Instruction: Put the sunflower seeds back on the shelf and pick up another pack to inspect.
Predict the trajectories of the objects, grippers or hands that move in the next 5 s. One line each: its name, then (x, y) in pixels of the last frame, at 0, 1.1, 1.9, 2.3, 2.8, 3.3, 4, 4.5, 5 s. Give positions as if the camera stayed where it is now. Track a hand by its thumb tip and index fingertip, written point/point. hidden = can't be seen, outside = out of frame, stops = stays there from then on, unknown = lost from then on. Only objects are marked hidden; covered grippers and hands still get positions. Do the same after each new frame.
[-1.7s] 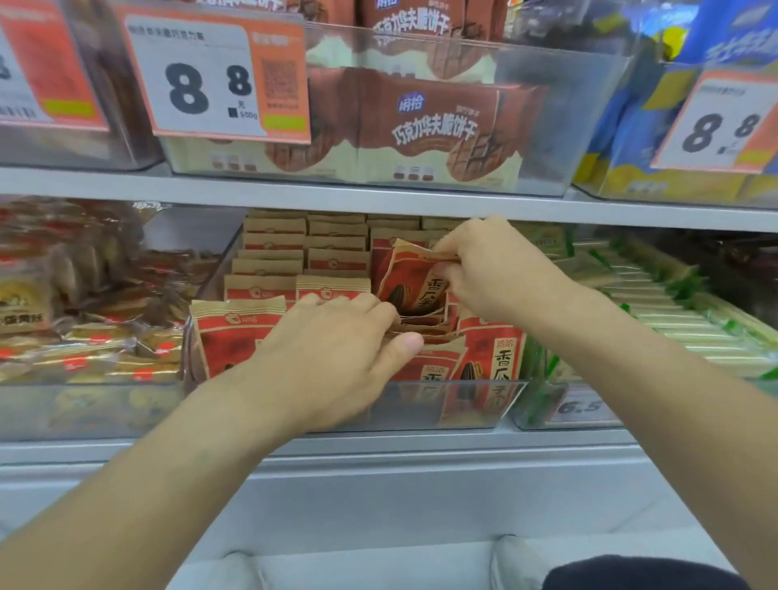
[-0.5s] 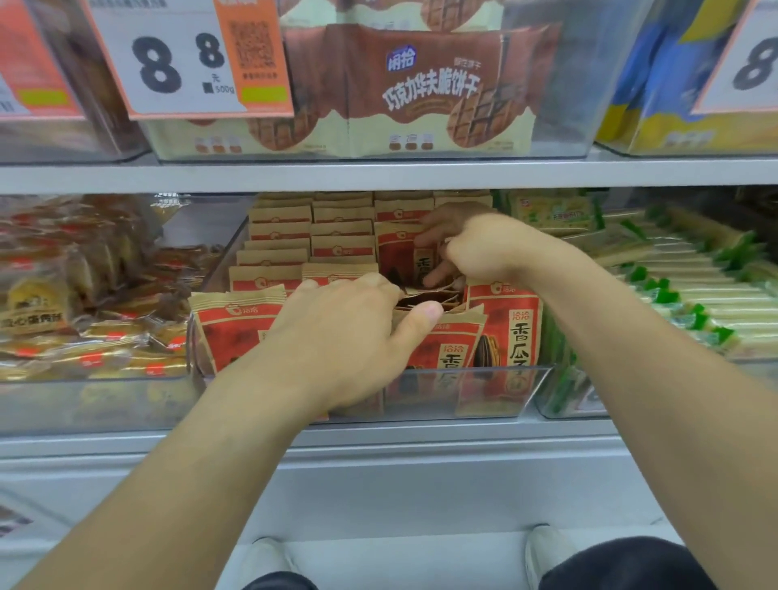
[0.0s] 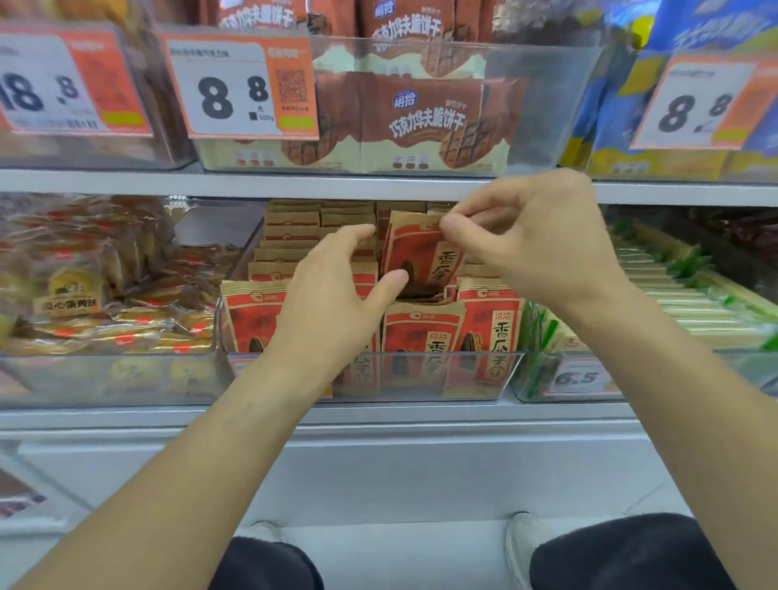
red and tan sunflower seed pack: (422, 254) (448, 446) (420, 405) (413, 419) (472, 425) (489, 452) (398, 454) (421, 442) (425, 453)
left hand: (403, 270)/(378, 225) (412, 367)/(429, 398) (394, 378)/(412, 383) (388, 389)/(405, 405) (436, 373)/(442, 391) (442, 404)/(443, 447) (382, 410)/(385, 433) (416, 427)/(401, 447) (430, 529)/(406, 525)
right hand: (446, 216)/(447, 224) (460, 379)/(451, 407) (459, 431)/(438, 393) (476, 528)/(423, 409) (440, 403)/(428, 417) (430, 397)/(423, 424) (382, 419)/(389, 430) (435, 515)/(410, 462) (429, 508)/(415, 496)

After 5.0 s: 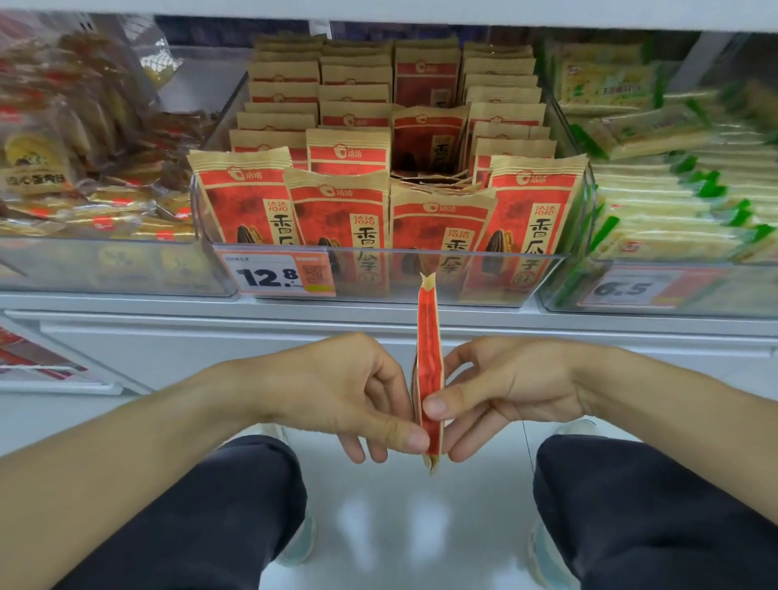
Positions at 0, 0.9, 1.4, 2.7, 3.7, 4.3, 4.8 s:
red and tan sunflower seed pack: (429, 371) (426, 379) (415, 412) (407, 426) (403, 383) (400, 383) (400, 400)
left hand: (430, 439)/(406, 430) (400, 432)/(388, 429) (410, 363)/(424, 372) (437, 359)/(418, 300) (415, 327)/(423, 365) (401, 428)/(420, 370) (409, 395)/(417, 380)
right hand: (431, 420)/(419, 401) (417, 438)/(413, 411) (413, 454)/(413, 420) (433, 389)/(441, 381) (409, 444)/(377, 360) (415, 457)/(395, 358) (410, 438)/(407, 394)

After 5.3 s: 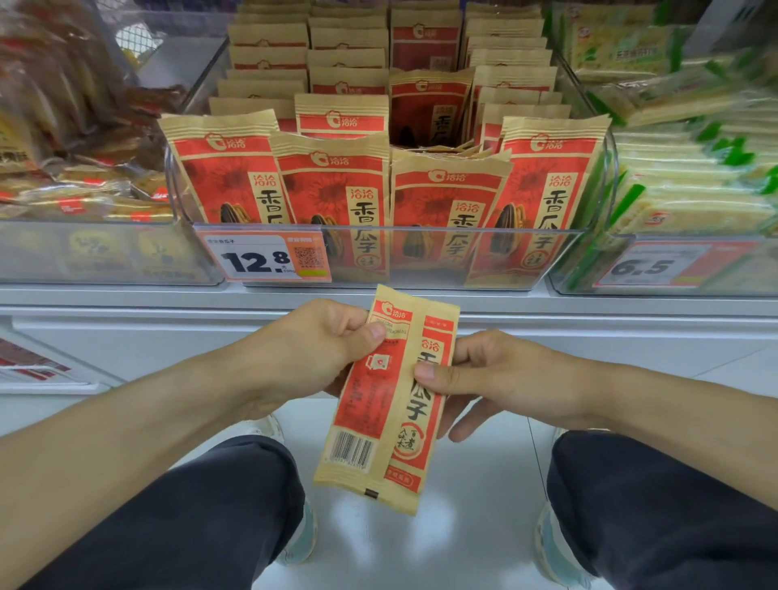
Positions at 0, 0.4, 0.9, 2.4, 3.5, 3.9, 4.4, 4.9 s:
red and tan sunflower seed pack: (390, 397) (408, 418) (409, 425) (421, 385) (427, 322) (462, 281) (579, 35) (444, 81)
left hand: (386, 326)/(398, 355) (430, 342)/(436, 348) (414, 341)/(428, 361) (426, 460)/(444, 348) (399, 361)/(413, 325) (432, 310)/(428, 250) (411, 180)/(403, 141) (407, 176)/(414, 153)
right hand: (416, 374)/(403, 393) (411, 394)/(404, 394) (409, 399)/(403, 405) (429, 391)/(421, 370) (461, 332)/(518, 270) (462, 310)/(451, 271) (615, 70)/(627, 15) (475, 70)/(435, 49)

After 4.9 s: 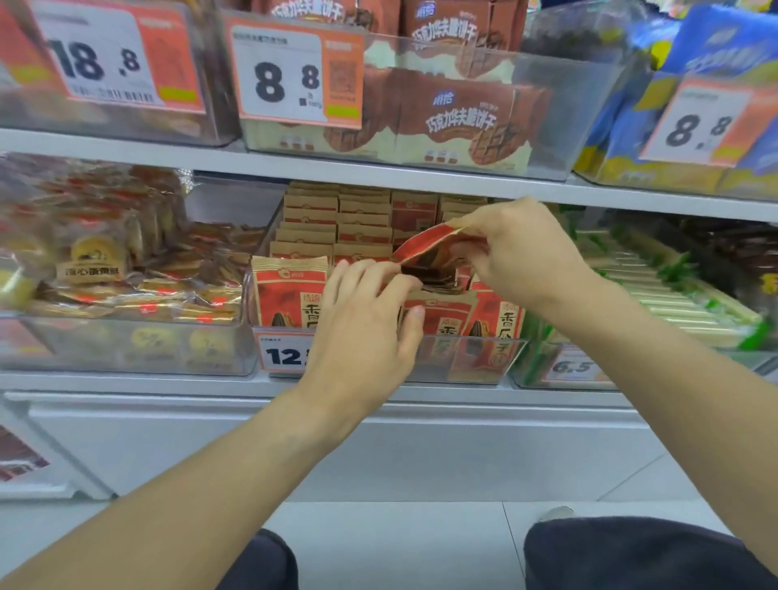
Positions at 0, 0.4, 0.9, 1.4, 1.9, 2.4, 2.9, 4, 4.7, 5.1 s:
red and tan sunflower seed pack: (435, 249) (426, 256) (422, 259) hidden hidden hidden hidden hidden (426, 271) (426, 271)
red and tan sunflower seed pack: hidden hidden hidden hidden (427, 243) (486, 228) (552, 236) (575, 337) (454, 431) (450, 403)
left hand: (417, 303)/(418, 288) (417, 314)/(417, 285) (420, 314)/(419, 284) (428, 265)/(429, 244) (437, 272)/(426, 246) (478, 276)/(446, 264) (487, 256)/(445, 230) (553, 274)/(541, 281) (426, 353)/(433, 376) (408, 342)/(413, 363)
right hand: (453, 246)/(430, 233) (440, 247)/(426, 253) (439, 249)/(439, 257) (427, 257)/(422, 232) (459, 249)/(431, 236) (532, 212)/(540, 207) (600, 217)/(608, 215) (582, 259)/(605, 265) (466, 366)/(459, 377) (498, 466)/(469, 416)

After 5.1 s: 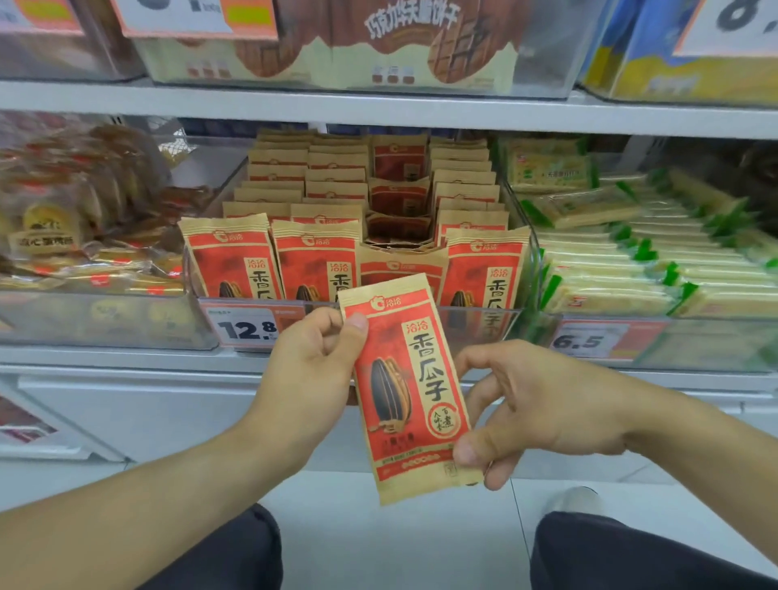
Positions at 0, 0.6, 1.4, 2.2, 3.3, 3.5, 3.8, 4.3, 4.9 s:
red and tan sunflower seed pack: (408, 387) (417, 413) (433, 433) (455, 408) (440, 422) (438, 429) (423, 432) (416, 420) (428, 430)
left hand: (364, 314)/(373, 338) (357, 317)/(391, 339) (400, 329)/(409, 361) (461, 430)/(430, 413) (430, 486)/(428, 507) (435, 485)/(415, 494) (428, 452)/(443, 438) (394, 424)/(403, 407) (442, 385)/(443, 349)
right hand: (462, 464)/(438, 401) (444, 389)/(451, 379) (428, 381)/(401, 367) (444, 374)/(436, 377) (457, 497)/(422, 391) (443, 500)/(429, 382) (406, 492)/(423, 387) (454, 395)/(451, 401) (440, 358)/(444, 380)

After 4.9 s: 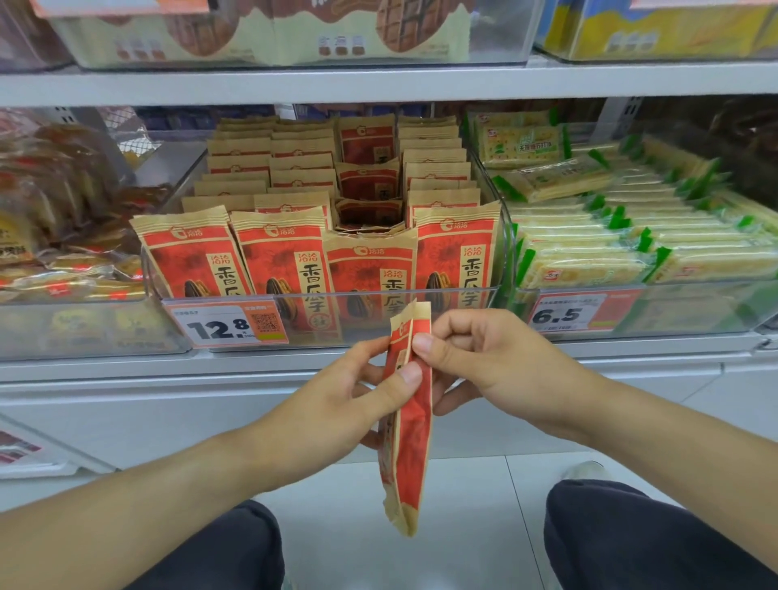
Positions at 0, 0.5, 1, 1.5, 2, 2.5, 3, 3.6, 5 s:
red and tan sunflower seed pack: (407, 416) (397, 415) (396, 400) (420, 403) (405, 411) (403, 420) (384, 430) (386, 457) (411, 394)
left hand: (417, 369)/(419, 333) (394, 356)/(427, 360) (390, 340)/(414, 338) (426, 491)/(434, 350) (411, 494)/(424, 385) (395, 375)/(417, 382) (373, 363)/(392, 362) (405, 381)/(380, 313) (425, 474)/(380, 293)
right hand: (415, 342)/(422, 364) (409, 351)/(408, 363) (411, 468)/(389, 350) (441, 483)/(398, 379) (429, 484)/(397, 387) (395, 460)/(403, 383) (416, 375)/(429, 373) (405, 407)/(422, 382) (419, 368)/(443, 350)

